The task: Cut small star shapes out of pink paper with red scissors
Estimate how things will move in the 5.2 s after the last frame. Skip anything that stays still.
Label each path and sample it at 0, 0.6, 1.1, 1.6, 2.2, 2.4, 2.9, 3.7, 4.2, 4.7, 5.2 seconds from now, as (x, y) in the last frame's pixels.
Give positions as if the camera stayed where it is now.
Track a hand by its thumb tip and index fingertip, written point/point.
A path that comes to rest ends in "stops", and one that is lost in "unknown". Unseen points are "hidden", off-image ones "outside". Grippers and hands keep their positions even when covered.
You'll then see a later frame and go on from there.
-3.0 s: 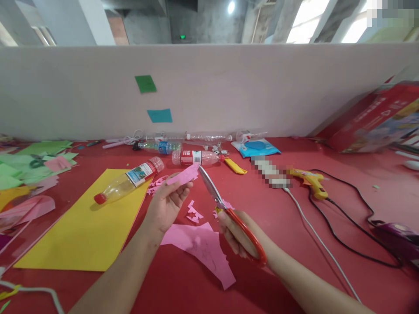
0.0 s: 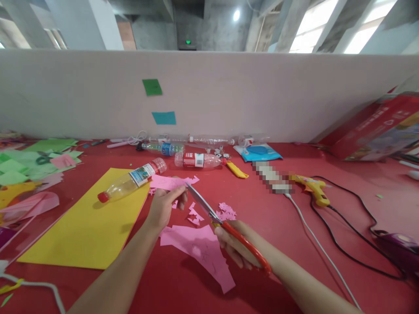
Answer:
small pink paper strip: (169, 183) (170, 191) (168, 188) (173, 191) (177, 194) (177, 194) (175, 179) (180, 169) stops
left hand: (184, 187)/(185, 195) (184, 189)/(187, 201) (183, 188)/(180, 200) (188, 187)/(190, 201) (191, 189)/(194, 205) (191, 189)/(195, 205) (187, 184)/(186, 196) (184, 183)/(184, 193) stops
right hand: (209, 229)/(225, 246) (211, 230)/(221, 249) (210, 229)/(224, 248) (211, 225)/(216, 250) (210, 222)/(215, 249) (208, 223)/(215, 248) (207, 224)/(218, 245) (210, 229)/(221, 248) (212, 231)/(221, 252) (210, 228)/(224, 250) (209, 227)/(224, 249)

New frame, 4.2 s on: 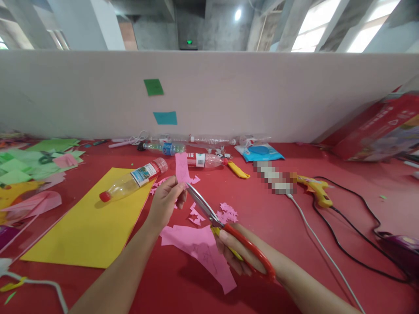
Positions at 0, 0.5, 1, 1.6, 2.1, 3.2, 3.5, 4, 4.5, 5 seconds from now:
small pink paper strip: (182, 168) (183, 169) (183, 170) (178, 172) (178, 177) (179, 174) (185, 169) (190, 171) (196, 171) (198, 175)
left hand: (184, 184)/(184, 193) (185, 184)/(183, 195) (184, 184)/(182, 195) (185, 184)/(185, 195) (190, 187)/(191, 197) (188, 185)/(187, 195) (183, 182)/(183, 190) (183, 182)/(182, 192) (185, 183)/(187, 191) (184, 184)/(184, 193)

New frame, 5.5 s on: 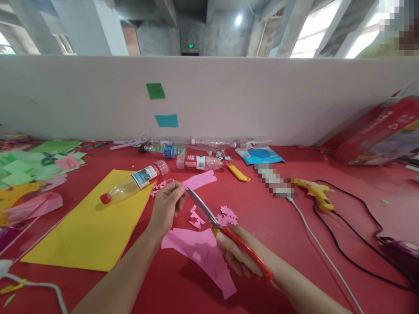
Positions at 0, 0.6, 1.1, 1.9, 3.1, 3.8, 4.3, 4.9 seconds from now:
small pink paper strip: (200, 180) (201, 180) (201, 182) (197, 175) (197, 181) (197, 175) (189, 171) (189, 174)
right hand: (212, 233)/(224, 253) (210, 231)/(224, 252) (210, 232)/(224, 251) (212, 230)/(225, 251) (213, 234)/(229, 249) (213, 230)/(227, 248) (217, 227)/(228, 249) (215, 231)/(227, 251)

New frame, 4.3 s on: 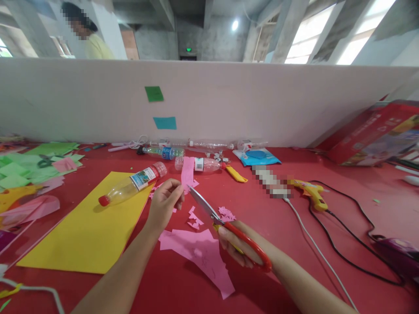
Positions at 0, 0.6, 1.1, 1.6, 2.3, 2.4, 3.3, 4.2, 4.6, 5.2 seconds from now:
small pink paper strip: (188, 173) (188, 175) (188, 175) (189, 175) (192, 173) (194, 173) (197, 176) (197, 194) (198, 198) (197, 199)
left hand: (182, 186)/(181, 194) (183, 190)/(181, 196) (182, 190)/(180, 196) (184, 191)/(181, 198) (188, 189)/(187, 200) (191, 190)/(189, 203) (187, 188)/(183, 194) stops
right hand: (215, 227)/(226, 249) (214, 231)/(225, 251) (210, 230)/(224, 249) (211, 231)/(225, 249) (209, 230)/(223, 251) (209, 231)/(223, 251) (209, 229)/(221, 248) (205, 234)/(220, 249) (207, 235)/(224, 252) (209, 231)/(223, 250)

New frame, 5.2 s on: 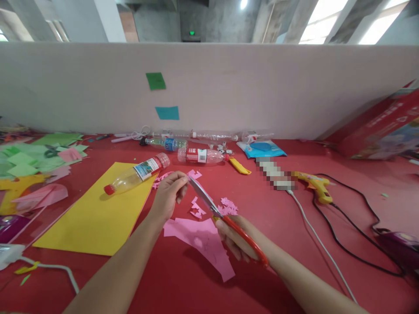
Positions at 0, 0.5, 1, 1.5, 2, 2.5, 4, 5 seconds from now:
red-handled scissors: (222, 217) (223, 217) (223, 217) (223, 216) (221, 217) (221, 217) (220, 217) (246, 192)
small pink paper strip: (200, 189) (200, 191) (200, 190) (205, 188) (205, 178) (206, 178) (207, 178) (216, 195)
left hand: (187, 178)/(187, 184) (186, 178)/(184, 186) (186, 178)/(186, 185) (187, 179)/(187, 189) (188, 180)/(187, 192) (190, 181)/(187, 194) (190, 181)/(189, 191) (202, 192)/(200, 203)
right hand: (211, 220)/(224, 239) (211, 222)/(225, 238) (212, 221)/(226, 238) (213, 220)/(225, 239) (213, 221)/(221, 240) (211, 219)/(219, 240) (209, 218)/(221, 238) (229, 195)/(233, 211)

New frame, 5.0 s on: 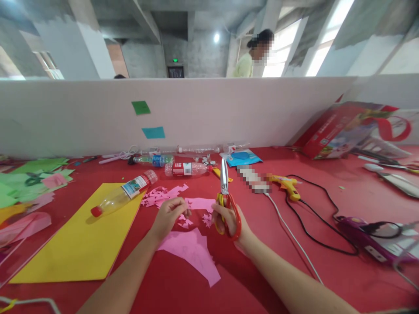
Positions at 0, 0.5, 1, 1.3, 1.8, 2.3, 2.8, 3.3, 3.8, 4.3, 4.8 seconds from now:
red-handled scissors: (226, 199) (215, 208) (217, 205) (225, 199) (221, 203) (221, 205) (216, 208) (217, 208) (209, 215) (207, 221) (208, 221)
small pink paper strip: (200, 204) (190, 224) (192, 218) (199, 204) (198, 205) (198, 209) (197, 209) (201, 217) (179, 192) stops
right hand: (211, 203)/(216, 218) (204, 222)/(210, 223) (206, 217)/(212, 220) (212, 208)/(217, 215) (208, 213)/(212, 219) (209, 215)/(212, 221) (203, 217)/(209, 223) (204, 216)/(210, 223) (197, 229)/(214, 229) (197, 232)/(216, 236) (197, 227)/(215, 238)

